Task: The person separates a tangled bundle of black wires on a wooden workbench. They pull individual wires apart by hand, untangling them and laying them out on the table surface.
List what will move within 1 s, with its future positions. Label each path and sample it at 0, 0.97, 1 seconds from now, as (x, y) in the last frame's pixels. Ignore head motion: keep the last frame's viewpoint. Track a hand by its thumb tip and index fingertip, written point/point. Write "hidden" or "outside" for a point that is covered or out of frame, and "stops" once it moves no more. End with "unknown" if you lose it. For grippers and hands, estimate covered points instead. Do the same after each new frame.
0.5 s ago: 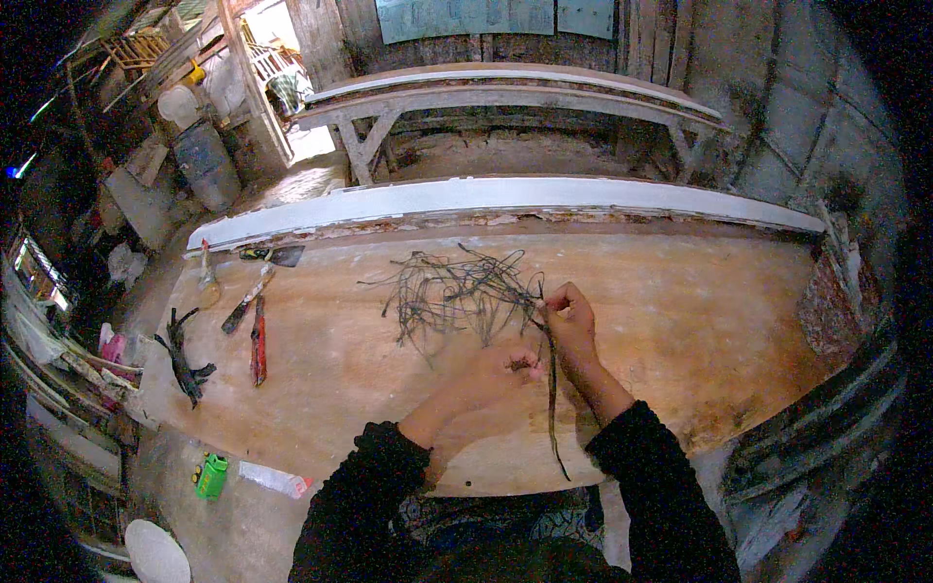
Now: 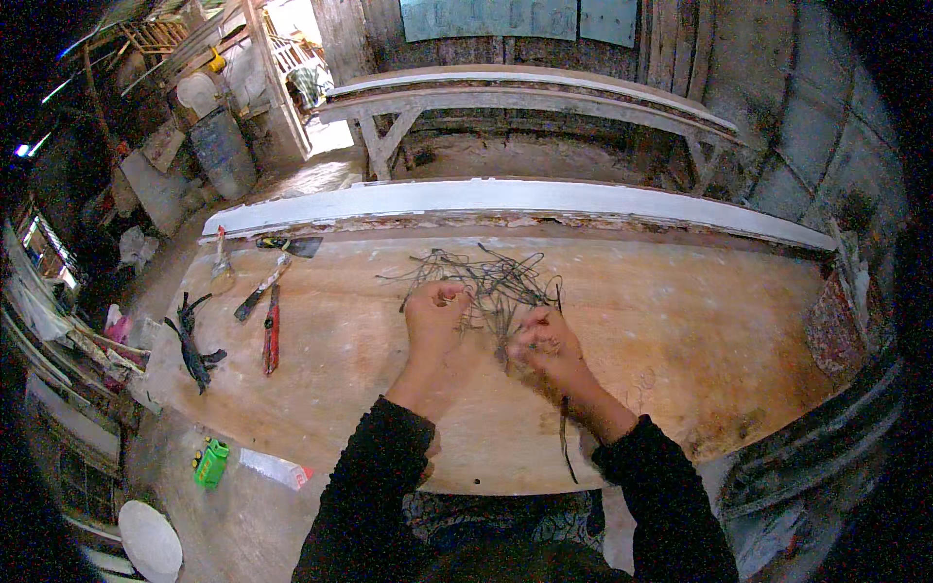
left hand: (465, 297)/(460, 296) (488, 314)/(479, 316) (489, 313)/(480, 315)
right hand: (518, 347)/(516, 342) (493, 396)/(490, 381) (493, 394)/(489, 381)

